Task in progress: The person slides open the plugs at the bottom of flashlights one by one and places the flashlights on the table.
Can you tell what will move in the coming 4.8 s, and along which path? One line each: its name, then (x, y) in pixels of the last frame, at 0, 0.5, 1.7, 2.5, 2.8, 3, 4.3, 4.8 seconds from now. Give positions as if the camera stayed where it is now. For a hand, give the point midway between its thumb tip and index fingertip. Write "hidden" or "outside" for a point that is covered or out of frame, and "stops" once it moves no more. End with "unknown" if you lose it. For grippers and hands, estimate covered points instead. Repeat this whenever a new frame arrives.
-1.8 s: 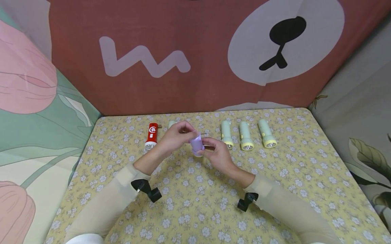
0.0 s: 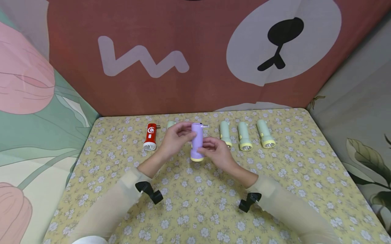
purple flashlight: (197, 142) (194, 139) (186, 127) (186, 131) stops
left hand: (196, 129) (193, 127) (186, 115) (187, 121) (187, 122) (187, 122) (187, 125) (186, 125)
right hand: (199, 146) (196, 144) (189, 130) (190, 133) stops

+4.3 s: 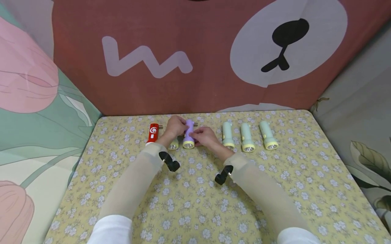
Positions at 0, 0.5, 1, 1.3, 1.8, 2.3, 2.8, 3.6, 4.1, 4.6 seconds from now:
left hand: (189, 126) (189, 126) (189, 125) (189, 121) (190, 119) (191, 123) (202, 124) (216, 126) (222, 125) (225, 126)
right hand: (192, 135) (192, 135) (193, 134) (194, 133) (197, 132) (200, 137) (211, 141) (230, 137) stops

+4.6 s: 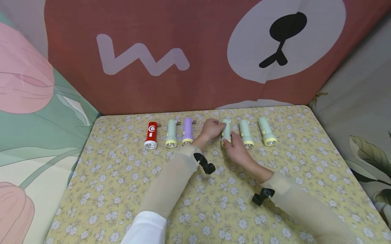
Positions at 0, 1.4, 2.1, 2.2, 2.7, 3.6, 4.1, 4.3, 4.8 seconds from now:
pale green flashlight: (226, 132) (225, 130) (223, 127) (222, 127) (219, 131) (216, 134) (214, 139) (213, 140) (213, 143)
left hand: (224, 123) (226, 121) (224, 116) (223, 116) (220, 121) (216, 131) (214, 137) (213, 139) (211, 139)
right hand: (228, 136) (227, 135) (225, 133) (224, 133) (223, 132) (217, 140) (215, 145) (214, 147) (214, 149)

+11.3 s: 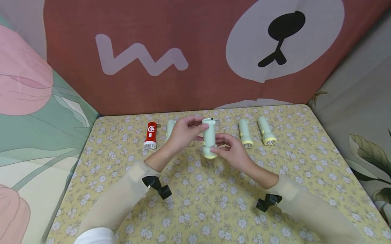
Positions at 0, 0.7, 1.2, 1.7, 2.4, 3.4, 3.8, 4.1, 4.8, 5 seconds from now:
pale green flashlight: (209, 138) (207, 129) (206, 124) (206, 123) (206, 124) (206, 129) stops
left hand: (209, 122) (207, 113) (206, 110) (205, 111) (205, 112) (206, 118) stops
right hand: (212, 143) (211, 135) (211, 129) (210, 128) (210, 126) (210, 131) stops

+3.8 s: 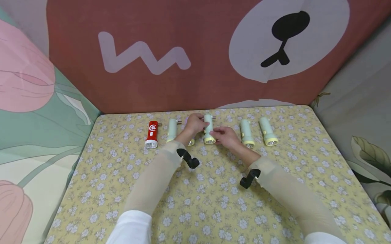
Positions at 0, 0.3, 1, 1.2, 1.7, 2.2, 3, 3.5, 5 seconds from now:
right hand: (212, 131) (213, 131) (213, 131) (213, 131) (215, 130) (217, 131) (229, 134) (239, 133) (250, 134)

